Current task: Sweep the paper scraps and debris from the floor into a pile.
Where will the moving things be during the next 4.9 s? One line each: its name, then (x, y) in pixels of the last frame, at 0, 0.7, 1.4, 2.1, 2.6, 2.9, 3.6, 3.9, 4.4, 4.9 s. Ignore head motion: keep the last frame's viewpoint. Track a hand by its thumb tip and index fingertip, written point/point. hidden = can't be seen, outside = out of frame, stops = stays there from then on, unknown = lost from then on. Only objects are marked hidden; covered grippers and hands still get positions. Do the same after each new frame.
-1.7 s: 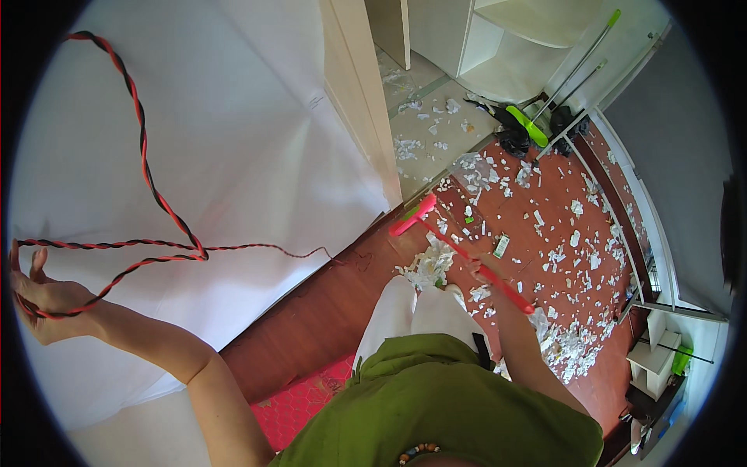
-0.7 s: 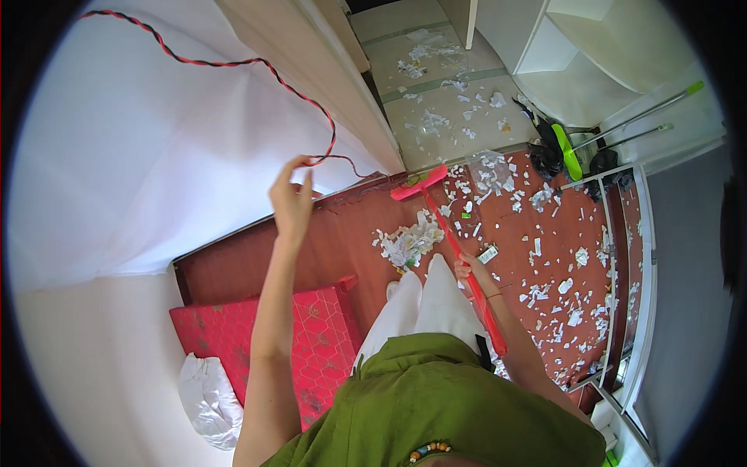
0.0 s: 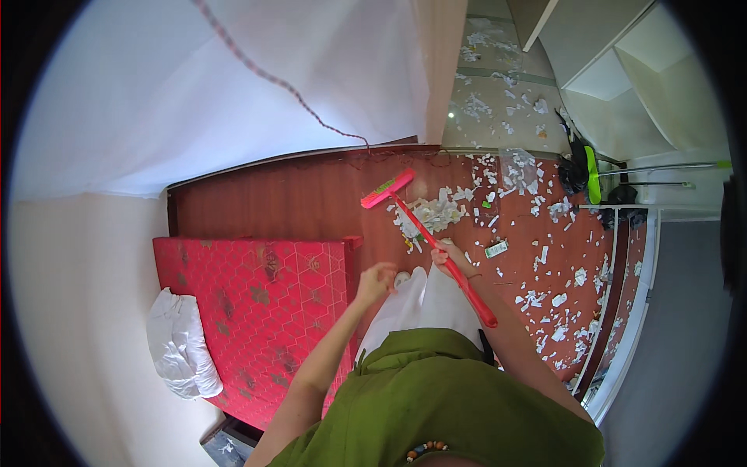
red broom: (423, 230) (426, 264) (465, 299) (488, 300) (446, 330) (467, 354) (396, 319) (385, 307) (422, 330) (396, 327)
heap of paper scraps and wrappers: (432, 216) (444, 231) (463, 246) (474, 253) (491, 267) stops
left hand: (389, 274)/(393, 265) (367, 311)/(371, 303) (350, 317)/(353, 309) (370, 330)/(373, 324) (418, 362)/(421, 359) (418, 373)/(419, 370) (408, 334)/(401, 332) (389, 313)/(382, 312) (430, 359)/(424, 355) (400, 343)/(394, 341)
right hand: (437, 238)/(435, 241) (455, 289)/(451, 286) (498, 331)/(495, 333) (505, 322)/(503, 325) (462, 353)/(456, 344) (481, 381)/(478, 373) (422, 352)/(416, 346) (408, 327)/(408, 332) (443, 387)/(441, 373) (411, 368)/(411, 356)

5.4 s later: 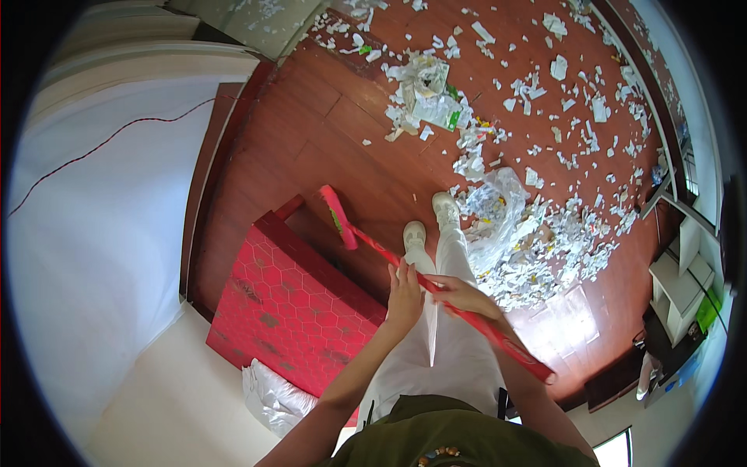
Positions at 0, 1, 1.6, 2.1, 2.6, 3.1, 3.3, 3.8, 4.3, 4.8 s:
red broom: (388, 255) (299, 360) (243, 361) (88, 122) (125, 17) outside outside outside hidden hidden
heap of paper scraps and wrappers: (426, 93) (426, 93) (436, 80) (298, 24) outside hidden hidden hidden hidden hidden
left hand: (430, 293)/(424, 271) outside outside (98, 429)/(129, 360) outside/(145, 7) unknown

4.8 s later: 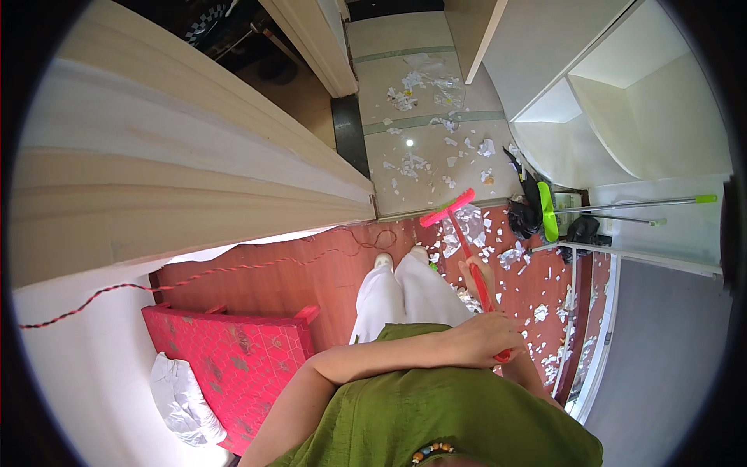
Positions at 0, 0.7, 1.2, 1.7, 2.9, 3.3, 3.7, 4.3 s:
red broom: (465, 243) (441, 205) (469, 190) (394, 137) (418, 61) (415, 13) (437, 30) (410, 22)
white paper scraps and clear plastic: (430, 99) (430, 99) (430, 99) (430, 99) (403, 22) (420, 8) (432, 13) (466, 26)
left hand: (518, 354)/(501, 348) (513, 293)/(501, 294) (527, 273)/(512, 274) (473, 164)/(466, 162) (483, 44)/(478, 42) (472, 7)/(464, 6) (481, 13)/(475, 17) (465, 14)/(458, 18)

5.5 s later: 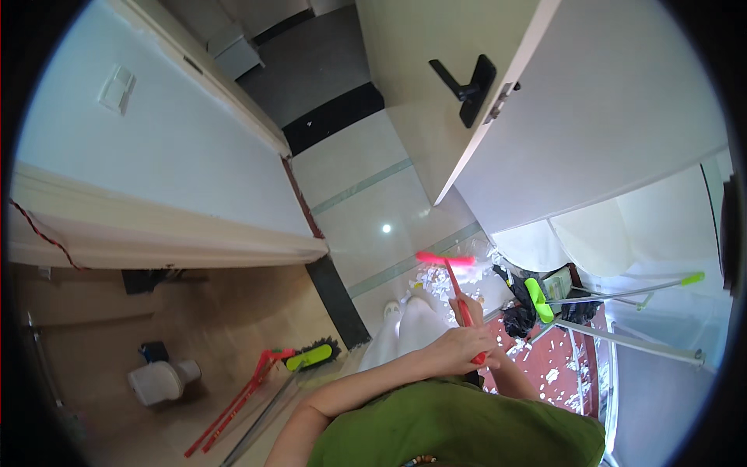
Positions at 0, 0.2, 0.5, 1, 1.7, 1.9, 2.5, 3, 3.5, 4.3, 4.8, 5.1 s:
red broom: (458, 290) (482, 309) (492, 307) (500, 274) (512, 290) (504, 294) (333, 137) (294, 115) (320, 147) (450, 256) (465, 251) (450, 224)
beige door with black handle: (438, 76) (438, 76) (438, 76) (438, 76) (438, 76) (438, 76) (438, 76) (438, 76) (438, 76) (456, 44) (307, 9) (272, 24)
white paper scraps and clear plastic: (449, 278) (479, 282) (479, 282) (513, 279) (486, 280) (483, 264) hidden hidden (366, 162) (429, 180) (524, 157) (524, 157)
left hand: (489, 359)/(482, 351) (484, 315)/(493, 291) (509, 266)/(521, 241) (519, 348)/(510, 342) (516, 357)/(507, 351) (520, 350)/(506, 342) (357, 159)/(347, 162) (303, 128)/(300, 131) (323, 160)/(320, 162) (465, 125)/(454, 95) (334, 143)/(315, 105) (278, 117)/(250, 110)
right hand: (448, 300)/(454, 301) (472, 308)/(476, 308) (486, 312)/(488, 314) (473, 285)/(476, 285) (492, 299)/(495, 301) (481, 298)/(486, 300) (331, 163)/(335, 162) (293, 143)/(293, 135) (320, 178)/(327, 177) (436, 248)/(441, 255) (454, 250)/(457, 252) (439, 229)/(444, 231)

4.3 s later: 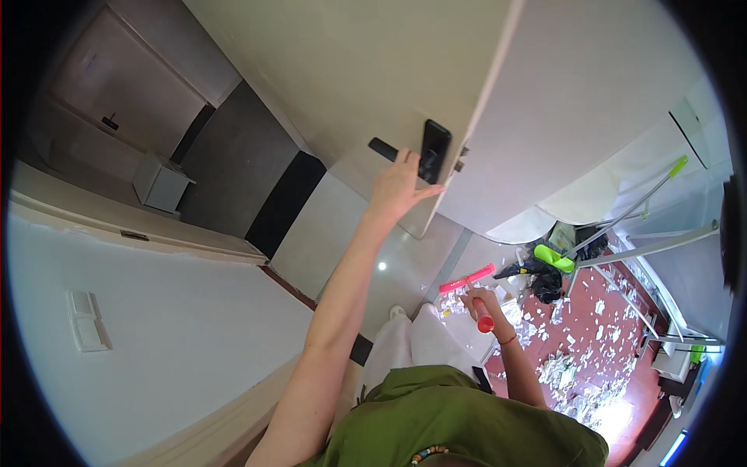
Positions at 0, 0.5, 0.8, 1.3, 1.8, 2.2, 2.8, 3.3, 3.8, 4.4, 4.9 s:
red broom: (476, 300) (487, 289) (463, 275) (409, 237) (484, 292) (433, 277) (499, 327) (497, 288) (565, 304) (578, 326) (565, 344)
beige door with black handle: (385, 99) (217, 139) (191, 167) (196, 179) (225, 171) stops
black plastic bag: (543, 281) (543, 281) (543, 281) (543, 281) (543, 281) (543, 281) (543, 281) (543, 281) (543, 281) (589, 299) (587, 305)
white paper scraps and clear plastic: (458, 301) (555, 290) (555, 290) (555, 290) (479, 268) (491, 276) (522, 295) (557, 309) (587, 316) (597, 328) (591, 339)
left hand: (441, 192)/(414, 161) (328, 272)/(289, 246) (259, 270)/(226, 272) (216, 275)/(200, 281) (403, 306)/(389, 271) (462, 353)/(450, 342) (488, 382)/(482, 372) (525, 351)/(519, 344) (579, 359)/(575, 354) (590, 379)/(586, 373) (579, 383)/(576, 378)
right hand: (461, 300)/(468, 304) (477, 293)/(481, 293) (456, 285)/(461, 283) (403, 248)/(408, 249) (469, 299)/(476, 304) (416, 299)/(426, 304) (473, 341)/(481, 347) (471, 302)/(480, 308) (532, 309)/(537, 317) (544, 330)/(547, 337) (530, 348)/(533, 353)

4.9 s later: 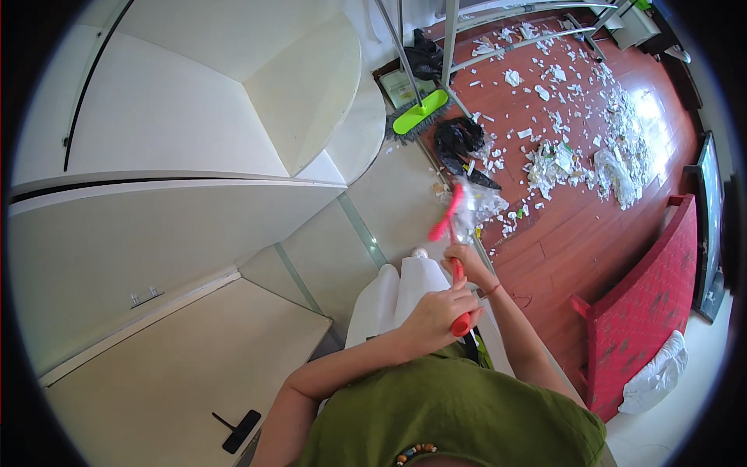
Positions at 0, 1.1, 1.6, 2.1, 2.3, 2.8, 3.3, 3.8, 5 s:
red broom: (454, 245) (449, 170) (461, 170) (466, 160) (510, 168) (562, 235) (473, 276) (588, 212) (524, 240)
black plastic bag: (460, 144) (469, 144) (477, 153) (504, 149) (511, 140) (566, 176) (559, 193) stops
white paper scraps and clear plastic: (479, 207) (501, 159) (526, 171) (548, 172) (551, 175) (598, 190) (572, 213) (581, 225) (540, 221)
left hand: (480, 313)/(466, 315) (435, 259)/(419, 251) (488, 227)/(472, 221) (511, 242)/(497, 233) (536, 235)/(522, 230) (550, 326)/(554, 291) (508, 267)/(500, 264) (602, 216)/(598, 210) (555, 214)/(554, 203)
right hand: (443, 264)/(452, 264) (435, 204)/(442, 208) (447, 204)/(454, 203) (449, 195)/(458, 197) (481, 198)/(490, 200) (492, 253)/(500, 261) (450, 259)/(447, 266) (552, 189)/(546, 198) (499, 197)/(494, 202)

